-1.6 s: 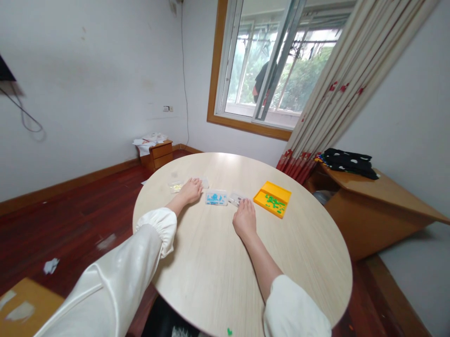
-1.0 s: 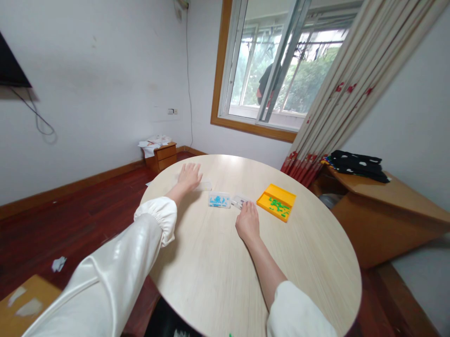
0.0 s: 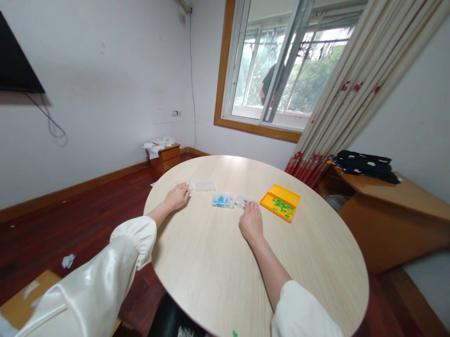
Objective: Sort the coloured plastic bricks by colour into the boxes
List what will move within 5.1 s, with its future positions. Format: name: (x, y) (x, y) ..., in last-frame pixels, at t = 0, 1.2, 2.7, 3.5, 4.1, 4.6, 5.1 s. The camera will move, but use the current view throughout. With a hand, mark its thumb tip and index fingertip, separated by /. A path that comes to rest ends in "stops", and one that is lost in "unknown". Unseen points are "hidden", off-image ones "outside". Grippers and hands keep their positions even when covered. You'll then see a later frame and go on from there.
clear box with purple bricks: (243, 202) (243, 202) (269, 185) (283, 200) stops
clear box with blue bricks: (223, 200) (223, 200) (223, 200) (220, 199) (286, 193) stops
empty-looking clear box: (205, 185) (205, 185) (205, 185) (205, 185) (205, 185) (202, 185) (238, 176)
right hand: (246, 214)/(249, 203) (293, 198)/(293, 195) (270, 194)/(272, 180) (221, 210)/(218, 192) (284, 197)/(292, 189) (206, 195)/(205, 175) (235, 181)/(236, 169)

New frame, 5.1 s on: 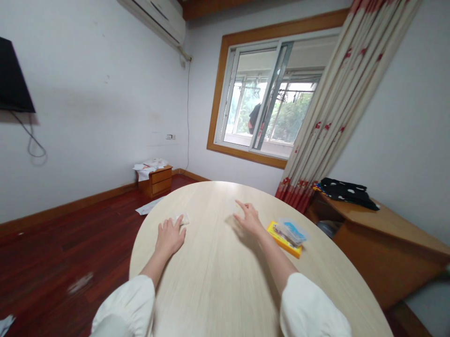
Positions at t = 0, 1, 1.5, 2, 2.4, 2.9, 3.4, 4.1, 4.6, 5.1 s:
empty-looking clear box: (240, 210) (293, 227) stops
small clear box with pale yellow bricks: (181, 220) (197, 231) (236, 219) (290, 219) (295, 221) stops
left hand: (183, 228)/(181, 216) (190, 238)/(196, 225) (187, 235)/(190, 222) (186, 232)/(187, 224) (179, 234)/(180, 239) (201, 236)/(206, 240) (224, 257)/(223, 246) stops
right hand: (236, 215)/(236, 201) (198, 246)/(201, 220) (236, 223)/(237, 211) (293, 223)/(298, 214) (279, 224)/(277, 235) (254, 247)/(252, 245) (275, 253)/(278, 240) (267, 243)/(276, 236) (297, 263)/(305, 262) (287, 251)/(312, 234)

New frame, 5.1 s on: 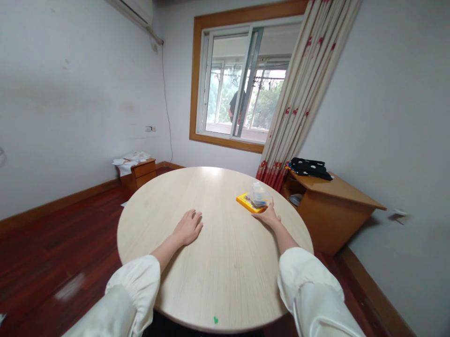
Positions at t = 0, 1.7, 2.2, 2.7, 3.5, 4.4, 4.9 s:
yellow plastic box with green bricks: (251, 204) (251, 220) (255, 218) stops
clear box with purple bricks: (256, 201) (255, 213) stops
clear box with blue bricks: (258, 198) (255, 208) (259, 211) stops
empty-looking clear box: (258, 194) (255, 204) (259, 206) stops
small clear box with pale yellow bricks: (258, 188) (253, 197) (259, 199) stops
right hand: (252, 213)/(272, 198) (261, 199)/(251, 200) (277, 202)/(278, 200) (278, 221)/(280, 213) (213, 227)/(219, 216) unknown

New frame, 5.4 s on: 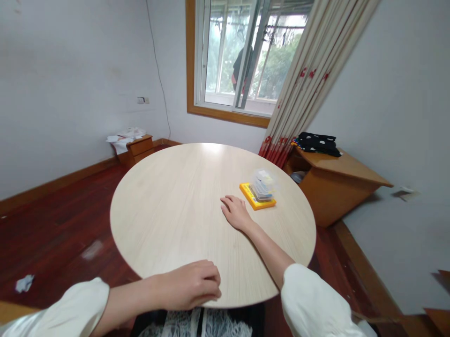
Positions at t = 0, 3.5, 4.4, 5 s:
clear box with purple bricks: (261, 195) (261, 195) (258, 186) (265, 187)
left hand: (218, 297)/(219, 302) (203, 181)/(202, 180) (231, 204)/(225, 208) (252, 196)/(255, 197)
right hand: (223, 206)/(220, 200) (238, 189)/(247, 173) (253, 195)/(262, 182) (258, 192)/(264, 183)

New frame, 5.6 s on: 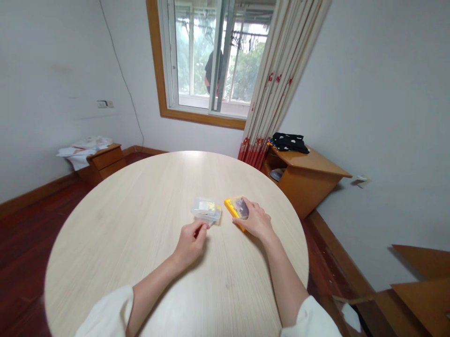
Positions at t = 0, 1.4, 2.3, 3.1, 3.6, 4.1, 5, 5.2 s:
yellow plastic box with green bricks: (236, 213) (239, 215) (239, 215) (239, 215) (239, 215) (227, 204) (216, 192) (208, 188)
clear box with purple bricks: (241, 208) (243, 211) (243, 211) (243, 211) (243, 211) (231, 200) (217, 188) (208, 184)
clear box with blue bricks: (207, 215) (220, 201) (244, 205) (245, 203) (245, 203) (234, 196) (218, 184) (208, 180)
empty-looking clear box: (206, 210) (218, 196) (242, 197) (243, 196) (243, 196) (233, 189) (218, 180) (207, 176)
small clear box with pale yellow bricks: (207, 206) (218, 191) (239, 188) (240, 188) (240, 188) (231, 182) (217, 175) (207, 170)
left hand: (207, 227)/(208, 232) (193, 213)/(191, 214) (182, 207)/(183, 211) (159, 217)/(163, 215) (130, 215)/(120, 223) (130, 216)/(119, 223) (132, 215)/(120, 223) (137, 212)/(129, 221)
right hand: (235, 218)/(243, 197) (216, 210)/(231, 188) (236, 209)/(243, 192) (197, 230)/(193, 211) (253, 211)/(273, 186) unknown

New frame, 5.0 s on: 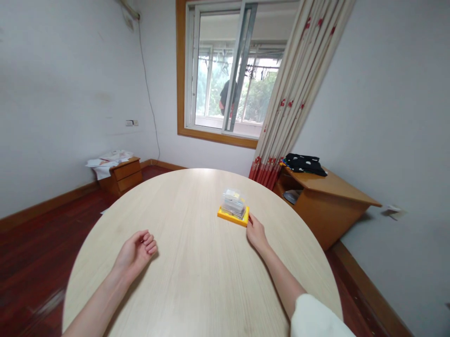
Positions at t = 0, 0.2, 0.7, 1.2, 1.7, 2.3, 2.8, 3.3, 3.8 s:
yellow plastic box with green bricks: (233, 215) (224, 210) (218, 207) (214, 206) stops
clear box with purple bricks: (233, 211) (223, 205) (216, 203) (214, 202) (213, 203) (214, 203) (214, 202) (214, 202) hidden
clear box with blue bricks: (233, 206) (223, 200) (215, 198) stops
empty-looking clear box: (233, 201) (222, 196) (214, 194) (212, 194) (212, 194) (213, 194) (213, 194) (213, 195) (212, 205)
small clear box with pale yellow bricks: (233, 196) (222, 190) (214, 189) (212, 188) (212, 188) (215, 189) (215, 189) (214, 191) (212, 203)
left hand: (151, 232)/(140, 240) (155, 230)/(148, 239) (199, 207)/(194, 199) (208, 205)/(203, 194) (209, 208)/(201, 193) (213, 210)/(207, 195) (213, 210)/(206, 195) (211, 211)/(206, 197) (210, 214)/(205, 206)
right hand: (249, 220)/(243, 211) (240, 215)/(233, 205) (235, 214)/(231, 199) (228, 213)/(225, 197) (219, 213)/(225, 194) (216, 211)/(224, 193) (217, 208)/(225, 191) (216, 204)/(223, 196) (220, 207)/(224, 206)

